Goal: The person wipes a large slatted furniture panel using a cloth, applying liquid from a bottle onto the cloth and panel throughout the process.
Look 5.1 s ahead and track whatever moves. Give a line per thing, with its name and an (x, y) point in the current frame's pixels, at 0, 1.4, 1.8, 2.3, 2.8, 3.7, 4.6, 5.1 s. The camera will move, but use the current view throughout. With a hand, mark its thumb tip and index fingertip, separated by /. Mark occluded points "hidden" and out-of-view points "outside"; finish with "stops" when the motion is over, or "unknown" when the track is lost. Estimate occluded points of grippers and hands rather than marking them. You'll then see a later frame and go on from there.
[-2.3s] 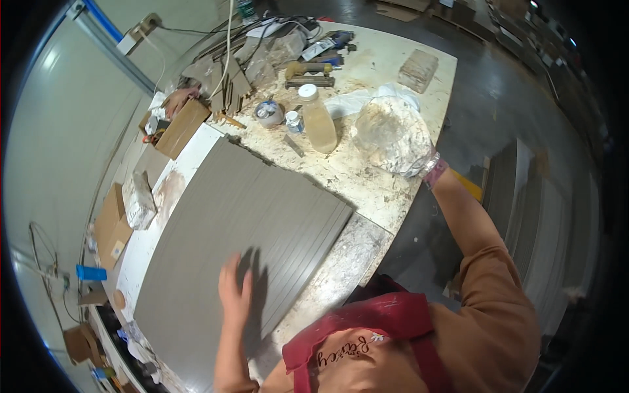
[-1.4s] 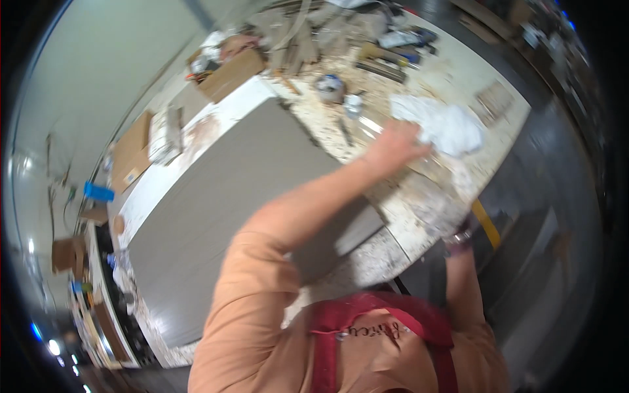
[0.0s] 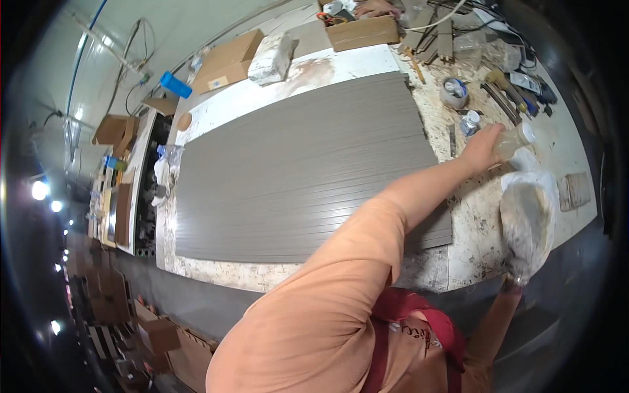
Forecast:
stained white wiping cloth: (527, 226) (457, 220) (374, 181) (396, 185) (427, 181) (451, 212) (458, 197) (454, 207)
clear bottle of yellowish liquid with white cap: (505, 144) (487, 141) stops
left hand: (502, 165)/(502, 127) (260, 269)/(259, 233) (254, 266)/(253, 233) (253, 266)/(253, 232) (254, 266)/(253, 232) (253, 266)/(252, 232) (256, 206)/(255, 183) (256, 207)/(255, 183)
right hand: (539, 231)/(538, 215) (458, 208)/(463, 195) (357, 201)/(365, 175) (389, 192)/(411, 167) (412, 188)/(428, 169) (430, 233)/(437, 209) (441, 192)/(453, 187) (446, 210)/(458, 199)

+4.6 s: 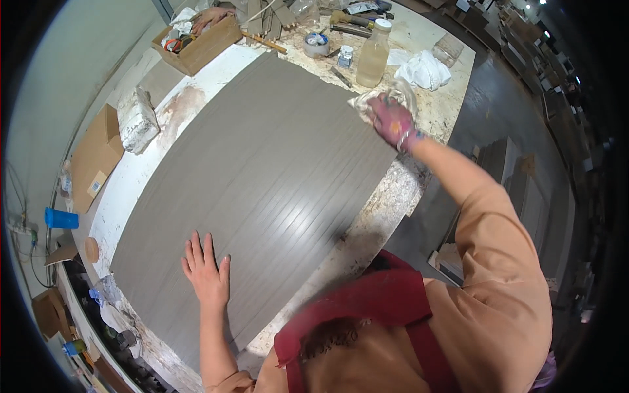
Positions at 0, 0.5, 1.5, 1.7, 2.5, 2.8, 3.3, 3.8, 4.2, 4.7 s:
stained white wiping cloth: (383, 106) (384, 116) (378, 141) (375, 123) (433, 64) (331, 189) (376, 153) (384, 136) (355, 160) (335, 151)
left hand: (226, 260)/(207, 238) (228, 259)/(207, 239) (313, 275)/(309, 245) (313, 272)/(307, 242) (314, 271)/(308, 241) (314, 270)/(301, 238) (313, 269)/(299, 237) (306, 279)/(282, 258) (305, 278)/(280, 259) (321, 261)/(290, 227)
right hand: (369, 111)/(373, 103) (382, 122)/(382, 109) (376, 134)/(372, 124) (379, 122)/(374, 116) (433, 49)/(427, 35) (340, 204)/(320, 181) (393, 136)/(386, 122) (395, 132)/(388, 112) (356, 173)/(343, 157) (347, 177)/(332, 156)

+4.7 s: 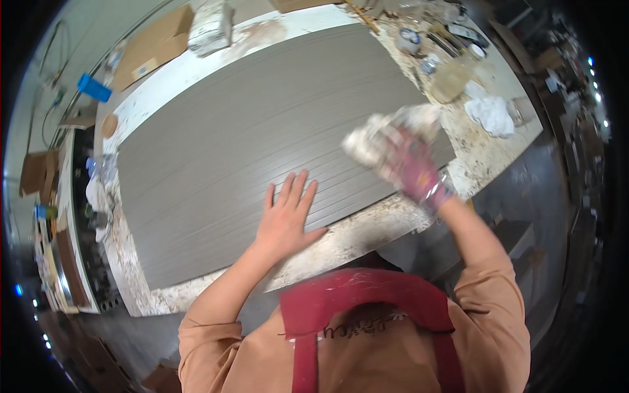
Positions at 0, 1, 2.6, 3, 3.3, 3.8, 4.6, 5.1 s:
stained white wiping cloth: (388, 138) (475, 163) (481, 155) (511, 134) (546, 134) (518, 155) (476, 175) (482, 163)
panel of gray wood-grain slats: (280, 142) (283, 144) (323, 115) stops
left hand: (323, 229)/(313, 181) (388, 202)/(400, 170) (457, 139)/(454, 143) (512, 75)/(512, 83) (571, 114)/(559, 112) (527, 95)/(519, 96) (480, 113)/(487, 128) (461, 143)/(464, 149)
right hand: (387, 167)/(383, 140) (473, 157)/(472, 149) (503, 142)/(488, 131) (520, 175)/(515, 164) (515, 184)/(526, 164) (543, 171)/(538, 157) (528, 192)/(517, 180) (512, 168)/(504, 156)

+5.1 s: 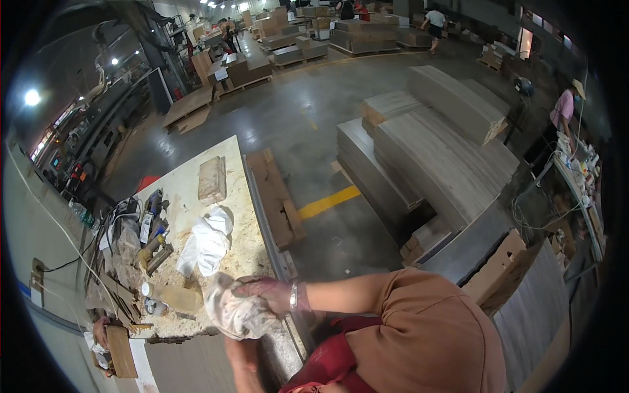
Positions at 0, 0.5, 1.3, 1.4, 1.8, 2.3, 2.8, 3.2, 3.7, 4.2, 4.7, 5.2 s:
stained white wiping cloth: (239, 309) (254, 308) (155, 279) (173, 265) (232, 264) (240, 282) (234, 285) (218, 281) (225, 286) (220, 311) (221, 344) (221, 310)
clear bottle of yellowish liquid with white cap: (174, 297) (174, 297) (193, 299) (193, 283) (198, 291) (195, 307) (190, 310) (189, 285) (174, 298) stops
left hand: (225, 323)/(233, 311) (215, 311)/(222, 304) (198, 290)/(182, 284) (201, 285)/(180, 276) (199, 300)/(188, 278) (188, 314)/(188, 292) (183, 312)/(187, 293) (192, 300)/(176, 284) (205, 345)/(177, 337) outside stops
right hand: (235, 290)/(226, 295) (255, 286)/(239, 299) (173, 285)/(152, 276) (185, 261)/(170, 247) (235, 250)/(227, 249) (239, 266)/(231, 272) (232, 263)/(221, 271) (224, 256)/(212, 267) (230, 287)/(225, 287) (222, 316)/(219, 312) (229, 342)/(221, 344) (220, 311)/(216, 309)

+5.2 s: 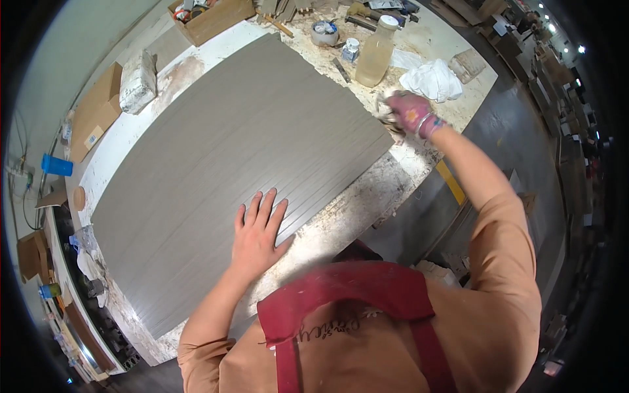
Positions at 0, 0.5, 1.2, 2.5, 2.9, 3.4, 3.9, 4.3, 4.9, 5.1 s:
stained white wiping cloth: (393, 113) (367, 117) (419, 122) (291, 108) (291, 82) (273, 97) (251, 111) (254, 67) (265, 52) (280, 32)
left hand: (289, 241)/(283, 203) (289, 239)/(284, 201) (285, 243)/(274, 205) (247, 280)/(224, 247) (176, 230)/(159, 208) (136, 163)/(127, 158) (136, 164)/(126, 159) (137, 162)/(128, 160) (139, 153)/(134, 159) (139, 151)/(134, 157)
right hand: (393, 112)/(391, 107) (368, 129)/(365, 121) (411, 104)/(413, 100) (289, 127)/(289, 111) (283, 97)/(286, 86) (273, 105)/(274, 94) (260, 114)/(257, 103) (255, 73)/(258, 59) (262, 50)/(267, 39) (268, 41)/(271, 32)

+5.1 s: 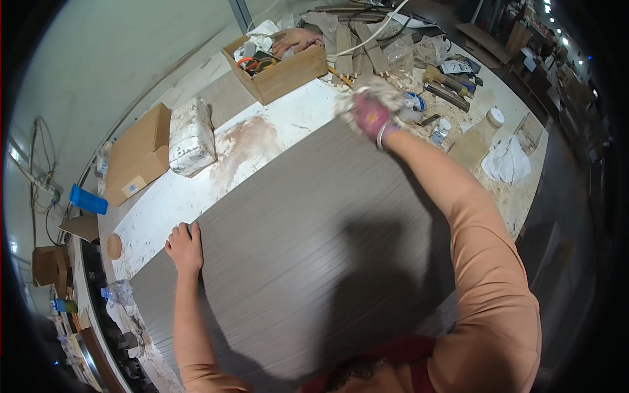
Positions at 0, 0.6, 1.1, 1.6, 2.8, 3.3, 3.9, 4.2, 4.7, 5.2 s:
stained white wiping cloth: (368, 103) (334, 124) (360, 113) (359, 111) (407, 133) (228, 201) (327, 158) (195, 322) (312, 247) (364, 216)
left hand: (196, 225)/(188, 228) (198, 223)/(190, 226) (199, 220)/(191, 223) (198, 220)/(190, 224) (196, 227)/(187, 223) (157, 272)/(149, 264) (157, 266)/(150, 257) stops
right hand: (355, 113)/(356, 101) (319, 130)/(326, 125) (353, 109)/(357, 102) (350, 108)/(356, 105) (403, 129)/(403, 121) (231, 232)/(222, 211) (301, 175)/(302, 152) (218, 340)/(201, 326) (317, 269)/(306, 247) (350, 244)/(350, 218)

